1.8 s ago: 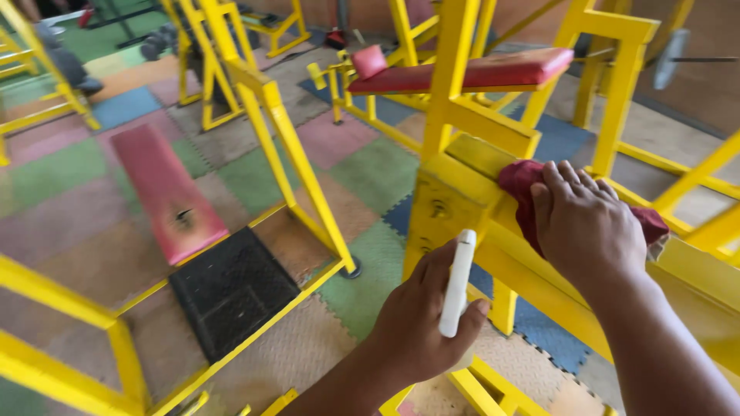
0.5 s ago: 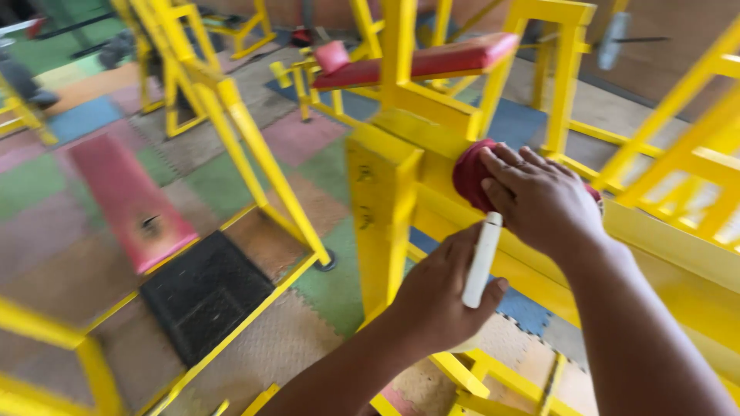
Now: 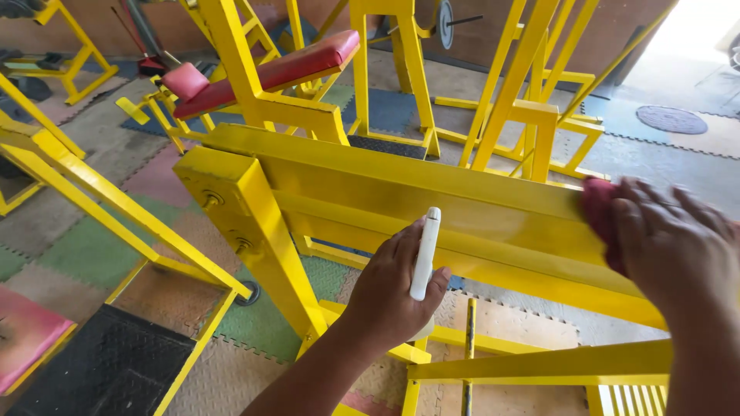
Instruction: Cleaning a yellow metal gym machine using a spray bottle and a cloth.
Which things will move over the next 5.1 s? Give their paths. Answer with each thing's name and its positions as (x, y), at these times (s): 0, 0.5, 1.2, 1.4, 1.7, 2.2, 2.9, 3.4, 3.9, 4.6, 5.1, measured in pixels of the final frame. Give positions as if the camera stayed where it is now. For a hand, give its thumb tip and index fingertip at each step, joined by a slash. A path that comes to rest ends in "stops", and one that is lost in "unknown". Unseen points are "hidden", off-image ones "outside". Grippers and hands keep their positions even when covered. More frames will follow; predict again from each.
white spray bottle: (424, 259) (360, 264) (272, 274) (273, 272) (306, 269) (380, 276) (346, 263) (256, 255) (230, 266) stops
dark red cloth: (619, 222) (475, 200) (317, 176) (306, 176) (387, 187) (610, 217) (534, 203) (356, 164) (236, 131) (239, 155) (243, 133)
left hand: (445, 275)/(422, 220) (380, 273)/(357, 226) (289, 278)/(270, 238) (290, 276)/(272, 238) (323, 275)/(307, 232) (398, 284)/(381, 235) (358, 270)/(347, 224) (272, 262)/(256, 209) (244, 274)/(236, 219) (242, 277)/(232, 224) (246, 273)/(238, 220)

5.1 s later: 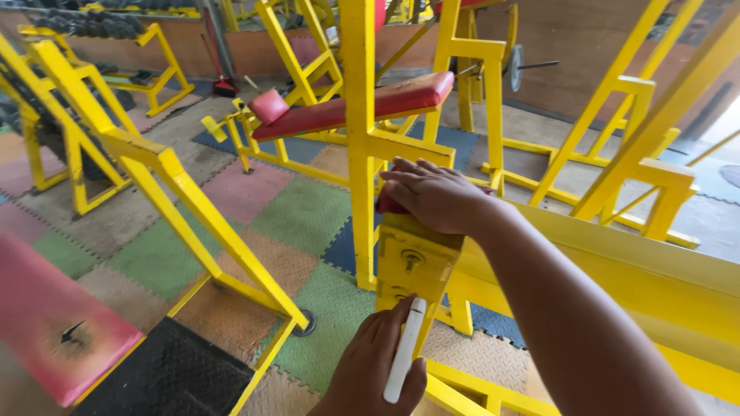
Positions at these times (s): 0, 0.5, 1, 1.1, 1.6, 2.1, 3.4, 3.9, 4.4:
white spray bottle: (405, 354) (464, 366) (526, 382) (543, 384) outside outside outside (661, 406) outside
dark red cloth: (399, 193) (559, 230) outside outside outside outside outside outside outside
left hand: (418, 366)/(407, 298) (480, 383)/(480, 314) (544, 396)/(550, 334) (563, 399)/(568, 340) outside/(692, 368) outside outside/(712, 372) outside/(680, 354) outside/(714, 393)
right hand: (393, 190)/(384, 175) (538, 230)/(539, 201) outside outside outside outside outside outside outside

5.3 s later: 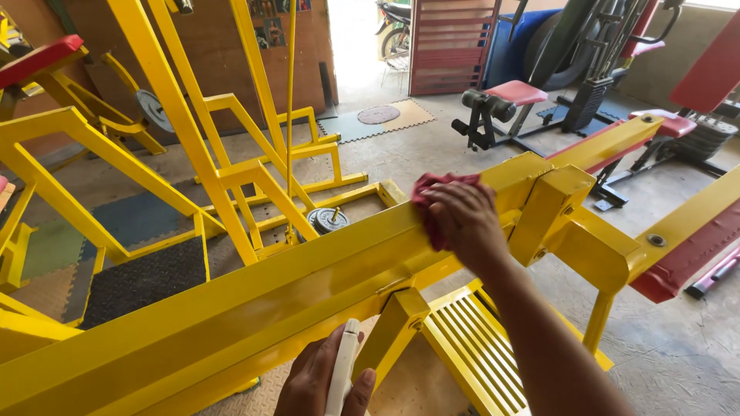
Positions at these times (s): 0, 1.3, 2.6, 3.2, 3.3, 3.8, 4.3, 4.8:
white spray bottle: (341, 372) (306, 403) (303, 410) (374, 382) (387, 380) (386, 378) (365, 384) (361, 398)
dark red cloth: (446, 202) (323, 279) (326, 287) (488, 216) (504, 205) (434, 245) (510, 185) (312, 270)
left hand: (368, 374)/(340, 327) (331, 391)/(294, 342) (324, 402)/(296, 353) (389, 380)/(371, 327) (401, 379)/(383, 326) (401, 380)/(384, 326) (379, 383)/(362, 333) (374, 393)/(362, 343)
right hand: (434, 209)/(429, 194) (336, 314)/(310, 300) (314, 333)/(321, 293) (465, 235)/(493, 203) (488, 221)/(517, 190) (418, 267)/(457, 232) (504, 176)/(513, 163) (302, 299)/(293, 257)

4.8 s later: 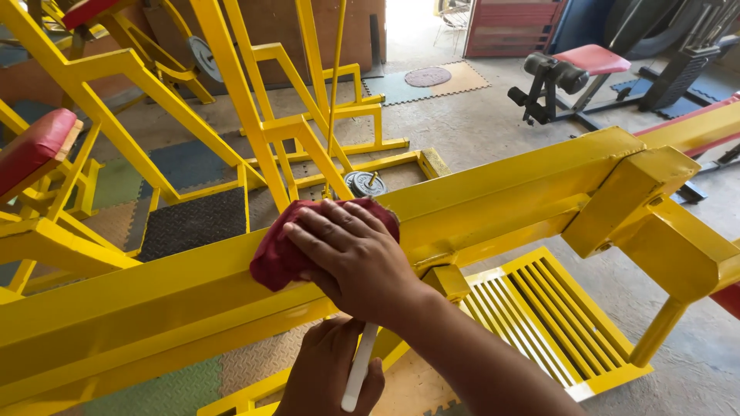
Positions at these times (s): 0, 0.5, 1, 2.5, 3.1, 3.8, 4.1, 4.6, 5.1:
white spray bottle: (360, 369) (390, 359) (412, 358) (405, 383) (416, 384) (403, 393) (389, 405) outside outside
dark red cloth: (318, 238) (475, 199) (573, 154) (531, 231) (487, 248) (504, 250) (495, 262) (449, 267) (376, 349)
left hand: (373, 366)/(367, 316) (404, 361)/(395, 309) (426, 359)/(416, 308) (419, 386)/(408, 335) (429, 385)/(417, 334) (416, 395)/(403, 345) (403, 407)/(393, 353) outside/(350, 387) outside
right hand: (305, 266)/(299, 223) (477, 194)/(477, 169) (584, 141)/(576, 136) (531, 213)/(535, 213) (475, 262)/(500, 237) (503, 241)/(508, 234) (488, 270)/(483, 268) (431, 302)/(450, 272) (375, 384)/(369, 351)

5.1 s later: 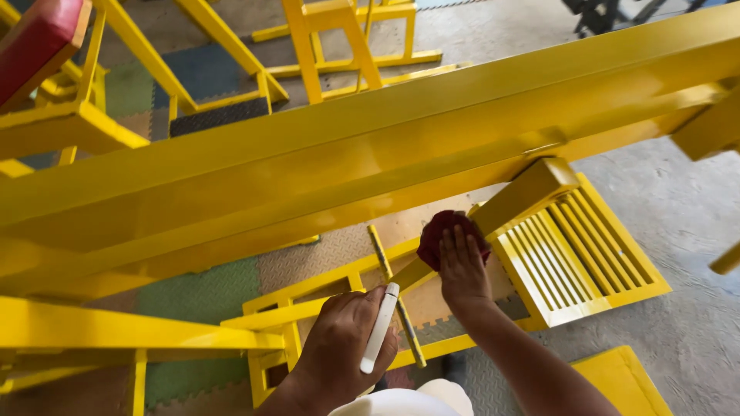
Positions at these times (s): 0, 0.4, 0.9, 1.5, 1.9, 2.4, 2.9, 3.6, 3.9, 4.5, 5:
white spray bottle: (379, 330) (368, 343) (370, 342) (356, 354) (371, 354) (361, 359) (364, 360) (381, 357) (404, 335) (447, 302) (466, 294)
dark red cloth: (451, 237) (433, 268) (473, 236) (413, 326) (503, 234) (415, 293) (502, 265) (452, 286) (541, 217) (537, 202) (548, 214)
left hand: (392, 334)/(385, 288) (377, 350)/(370, 309) (375, 349)/(372, 313) (367, 359)/(369, 321) (379, 358)/(384, 320) (371, 365)/(372, 325) (375, 365)/(375, 324) (390, 362)/(393, 322) (414, 339)/(418, 299) (458, 308)/(455, 267) (478, 296)/(470, 255)
right hand: (448, 268)/(443, 239) (439, 295)/(426, 274) (464, 264)/(462, 234) (421, 331)/(415, 323) (481, 238)/(536, 231) (398, 285)/(439, 290) (465, 265)/(518, 246) (444, 291)/(450, 268) (513, 248)/(528, 219) (529, 230)/(533, 204) (569, 236)/(551, 206)

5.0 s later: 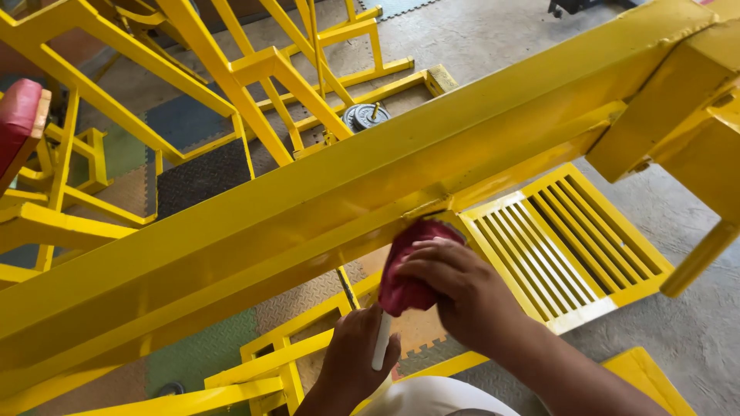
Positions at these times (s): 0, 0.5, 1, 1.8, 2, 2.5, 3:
white spray bottle: (382, 341) (367, 345) (377, 340) (397, 336) (406, 340) (461, 328) (494, 323)
dark red cloth: (414, 263) (468, 206) (507, 173) (614, 136) (596, 155) (634, 191) (679, 151)
left hand: (395, 340)/(383, 299) (381, 348)/(366, 309) (393, 343)/(379, 300) (416, 338)/(396, 293) (423, 341)/(403, 296) (479, 333)/(468, 281) (511, 329)/(500, 275)
right hand: (442, 281)/(410, 258) (425, 230)/(438, 189) (491, 203)/(480, 180) (587, 154)/(594, 141) (571, 165)/(578, 150) (629, 198)/(645, 192) (633, 162)/(686, 136)

